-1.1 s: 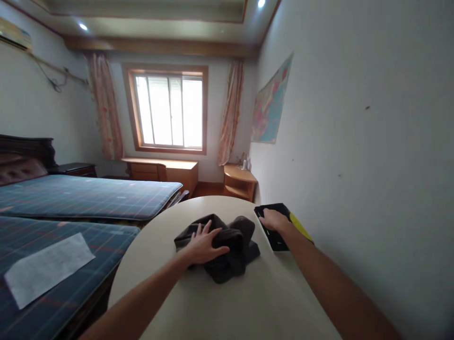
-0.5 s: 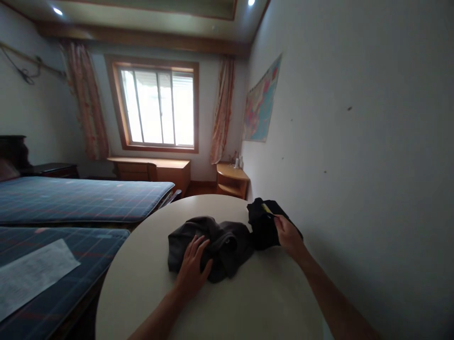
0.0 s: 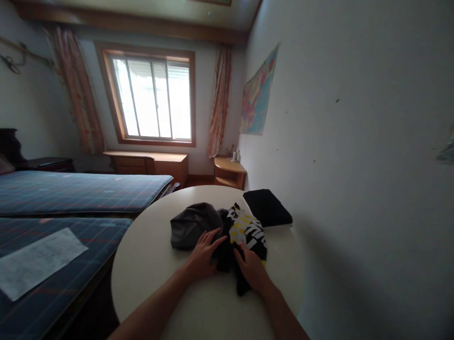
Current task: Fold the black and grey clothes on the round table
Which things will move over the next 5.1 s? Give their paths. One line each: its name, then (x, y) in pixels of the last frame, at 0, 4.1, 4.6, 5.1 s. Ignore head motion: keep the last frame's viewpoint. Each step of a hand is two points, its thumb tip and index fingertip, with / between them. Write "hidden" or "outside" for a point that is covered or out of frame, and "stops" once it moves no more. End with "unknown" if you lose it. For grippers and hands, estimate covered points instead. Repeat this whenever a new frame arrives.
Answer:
black shirt with yellow and white print: (243, 238) hidden (215, 212) (206, 160)

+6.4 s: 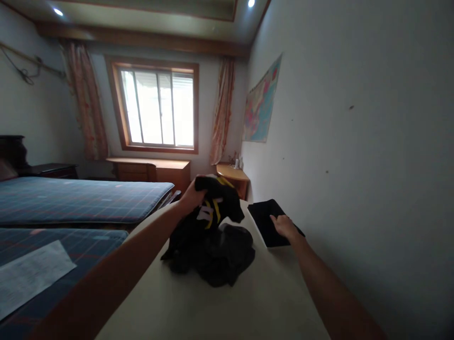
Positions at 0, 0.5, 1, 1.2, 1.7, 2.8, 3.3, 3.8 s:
black shirt with yellow and white print: (211, 208) (214, 231) (204, 243) (194, 255) stops
plain black garment: (272, 221) (267, 225) (252, 233) (243, 230) (253, 219) (237, 229) (207, 208) (217, 227)
black shirt with pink print: hidden hidden (298, 239) (298, 239) (298, 239) (298, 239) (273, 222) (277, 205)
left hand: (209, 191)/(210, 185) (204, 218)/(203, 209) unknown

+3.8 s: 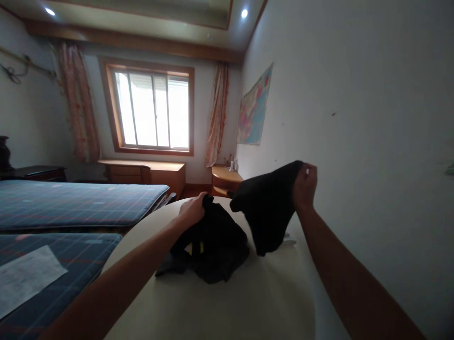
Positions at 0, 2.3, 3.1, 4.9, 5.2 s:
black shirt with pink print: (270, 203) (236, 253) (208, 237) (208, 182) (202, 244)
right hand: (305, 165)/(300, 165) (230, 162)/(237, 157) (236, 234)/(244, 235) (263, 191)/(262, 185) (263, 226)/(266, 224)

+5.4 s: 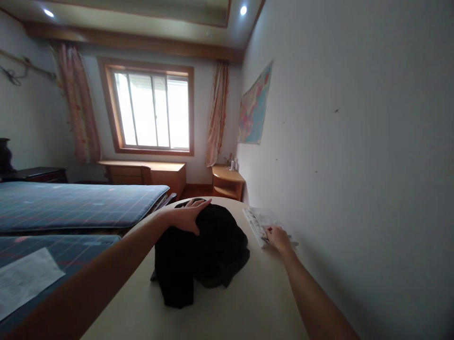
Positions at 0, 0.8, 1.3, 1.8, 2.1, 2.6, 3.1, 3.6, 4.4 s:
white T-shirt: (266, 225) (263, 234) (226, 264) (252, 277) hidden (229, 258) (230, 250) (218, 242) (199, 159)
left hand: (196, 237)/(211, 203) (248, 221)/(243, 195) (216, 161)/(214, 167) (217, 187)/(215, 171) (254, 274)/(249, 211) (209, 177)/(208, 185) (224, 166)/(225, 167) (214, 170)/(215, 174) (193, 153)/(188, 143)
right hand: (267, 229)/(268, 231) (284, 163)/(283, 165) (264, 207)/(256, 188) (285, 156)/(282, 173) (254, 176)/(257, 185) (264, 189)/(263, 188) (241, 205)/(244, 209) (221, 252)/(228, 240) (250, 179)/(249, 167)

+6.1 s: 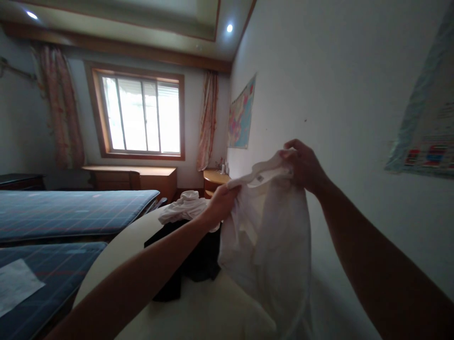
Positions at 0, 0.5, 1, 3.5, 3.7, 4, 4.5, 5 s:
white collared shirt: (268, 231) (217, 254) (204, 262) (214, 262) (223, 262) (230, 269) (204, 205) (190, 222)
right hand: (281, 149)/(285, 153) (243, 209)/(247, 189) (242, 236)/(245, 242) unknown

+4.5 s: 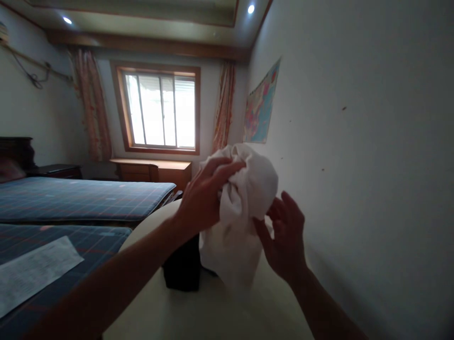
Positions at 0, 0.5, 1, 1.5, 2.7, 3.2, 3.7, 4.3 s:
black shirt with pink print: (182, 266) (182, 266) (182, 266) (182, 266) (176, 253) (165, 229) (167, 227) (162, 227)
white collared shirt: (238, 203) (211, 218) (213, 225) (225, 220) (190, 216) (175, 202) (178, 200) (173, 201)
left hand: (239, 195)/(245, 170) (214, 207)/(215, 200) (210, 231)/(222, 221) (212, 222)/(211, 188) (194, 227)/(195, 203) (180, 202)/(176, 188) (183, 194)/(176, 184) (217, 239)/(220, 231)
right hand: (258, 220)/(277, 191) (248, 197)/(240, 188) (237, 215)/(237, 208) (223, 192)/(223, 184) (202, 239)/(201, 214) (188, 210)/(190, 199) (202, 217)/(202, 208) (227, 241)/(228, 233)

